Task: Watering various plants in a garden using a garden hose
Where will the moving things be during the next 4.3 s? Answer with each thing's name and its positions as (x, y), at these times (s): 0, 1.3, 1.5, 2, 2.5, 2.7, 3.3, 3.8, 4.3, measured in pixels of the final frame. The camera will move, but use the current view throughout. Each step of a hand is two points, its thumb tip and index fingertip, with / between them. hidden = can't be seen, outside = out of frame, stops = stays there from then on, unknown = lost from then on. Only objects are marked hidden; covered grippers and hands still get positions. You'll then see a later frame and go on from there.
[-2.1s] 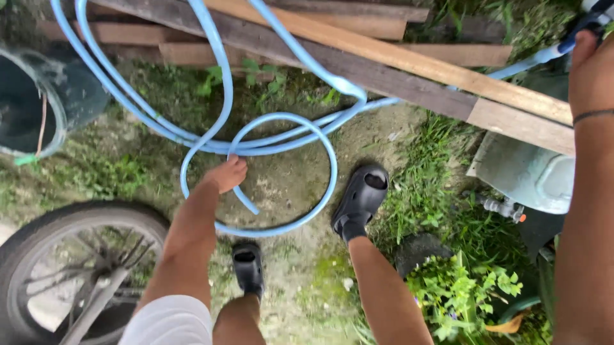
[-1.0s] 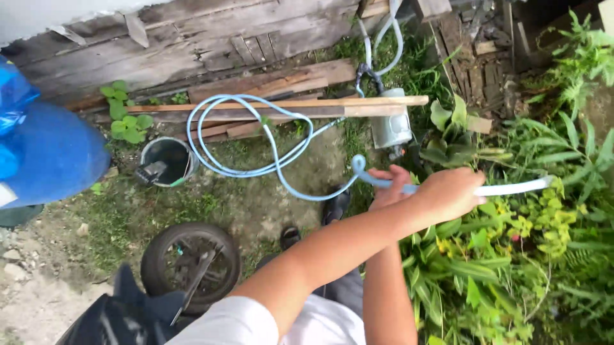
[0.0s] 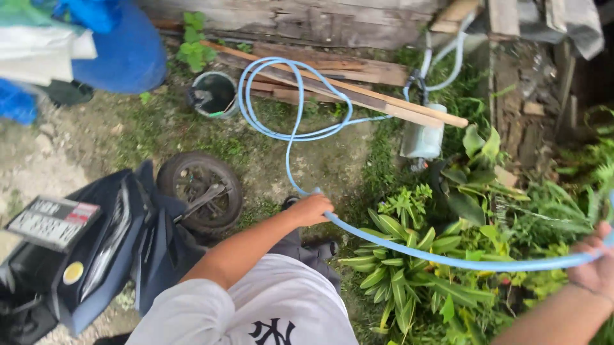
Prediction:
light blue garden hose: (291, 177) (252, 60) (249, 57) (244, 60) (240, 56) (239, 56) (238, 56) (239, 56) (240, 81)
left hand: (334, 219)/(325, 219) (207, 66)/(205, 65) (204, 68)/(208, 67) (196, 69)/(189, 73) (193, 65)/(185, 67) (193, 64)/(184, 65) (194, 64)/(185, 65) (195, 65)/(186, 65) (257, 98)/(269, 97)
right hand: (607, 233)/(606, 228) (211, 69)/(205, 63) (201, 69)/(197, 64) (195, 69)/(190, 63) (192, 65)/(188, 60) (190, 63)/(187, 59) (190, 62)/(184, 56) (193, 63)/(186, 57) (246, 49)/(247, 41)

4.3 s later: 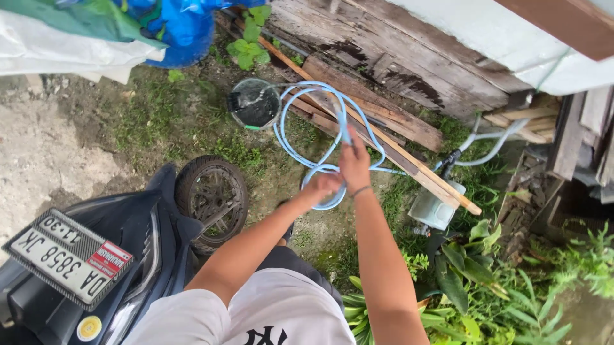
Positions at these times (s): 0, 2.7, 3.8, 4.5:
light blue garden hose: (321, 163) outside outside outside
right hand: (346, 146)/(347, 132) outside outside outside

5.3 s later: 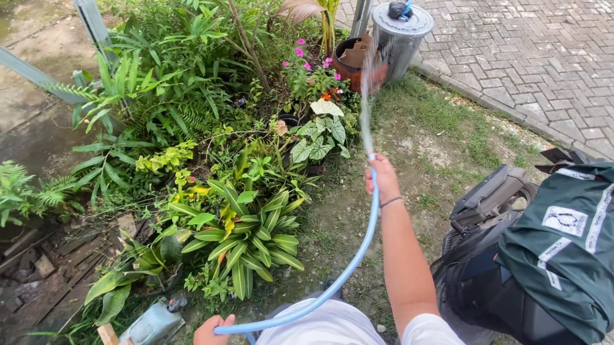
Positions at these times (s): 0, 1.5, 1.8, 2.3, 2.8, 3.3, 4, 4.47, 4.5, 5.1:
light blue garden hose: (336, 286) (277, 295) (283, 281) (290, 286) (290, 283) (268, 304) outside outside outside outside
left hand: (234, 317)/(218, 336) outside outside outside outside outside outside outside outside outside
right hand: (371, 159)/(367, 155) (290, 155)/(288, 151) (310, 149)/(309, 145) (314, 147)/(312, 144) (292, 145)/(291, 139) (250, 173)/(246, 169) (216, 256)/(214, 258) (261, 241)/(266, 254) (257, 243)/(261, 254) (181, 292)/(182, 296)

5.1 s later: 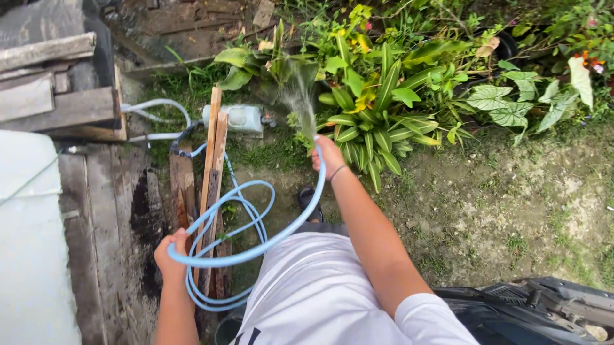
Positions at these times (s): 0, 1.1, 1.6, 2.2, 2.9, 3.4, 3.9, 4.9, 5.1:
light blue garden hose: (269, 244) (309, 224) (358, 219) (498, 202) (458, 220) (378, 252) (332, 265) (340, 248) (361, 239)
left hand: (182, 230)/(187, 237) (246, 221)/(233, 234) (300, 214)/(287, 218) (425, 207)/(417, 206) (416, 220)/(402, 224) (334, 278)/(323, 295) (299, 296)/(289, 316) (300, 272)/(289, 286) (312, 259)/(299, 268)
right hand: (317, 135)/(313, 138) (366, 133)/(365, 130) (446, 142)/(446, 139) (603, 141)/(601, 137) (502, 151)/(497, 155) (392, 155)/(390, 160) (329, 140)/(324, 137) (357, 109)/(352, 100) (413, 122)/(409, 115)

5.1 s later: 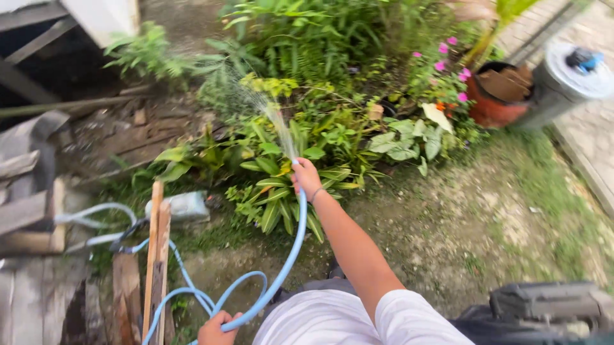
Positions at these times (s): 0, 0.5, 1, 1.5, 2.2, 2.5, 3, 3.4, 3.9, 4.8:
light blue garden hose: (281, 276) (445, 234) (518, 218) (550, 206) (560, 213) (518, 221) (409, 242) (392, 238) (405, 232) (374, 252)
left hand: (242, 315)/(228, 328) (365, 261)/(360, 258) (428, 242)/(424, 239) (445, 230)/(441, 229) (451, 231)/(446, 229) (434, 234)/(430, 236) (350, 252)/(345, 252) (330, 257)/(323, 258) (336, 257)/(332, 259) (271, 267)/(261, 280)
right hand: (295, 164)/(293, 160) (567, 165)/(574, 162) outside outside outside outside (466, 176)/(462, 172) (449, 176)/(446, 173) (500, 175)/(498, 169) (466, 174)/(461, 172)

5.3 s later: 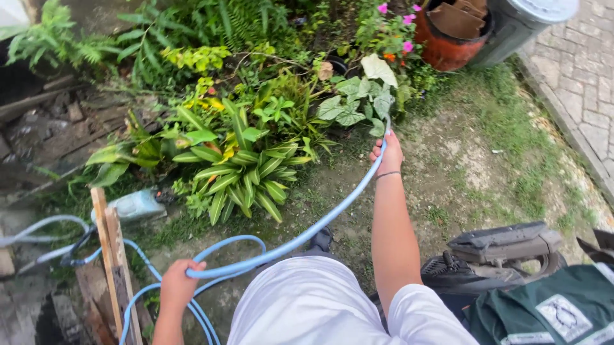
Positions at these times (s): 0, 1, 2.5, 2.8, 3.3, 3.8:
light blue garden hose: (293, 244) (204, 210) (184, 261) (193, 258) (165, 257) (165, 257)
left hand: (203, 265)/(198, 270) (125, 109)/(138, 104) (116, 134)/(120, 148) (108, 129)/(111, 145) (90, 115)/(94, 133) (132, 157)/(133, 172)
right hand: (387, 133)/(387, 128) (142, 158)/(130, 139) (47, 95)/(73, 103) (45, 107)/(67, 107) (40, 94)/(55, 89) (39, 58)/(47, 74)

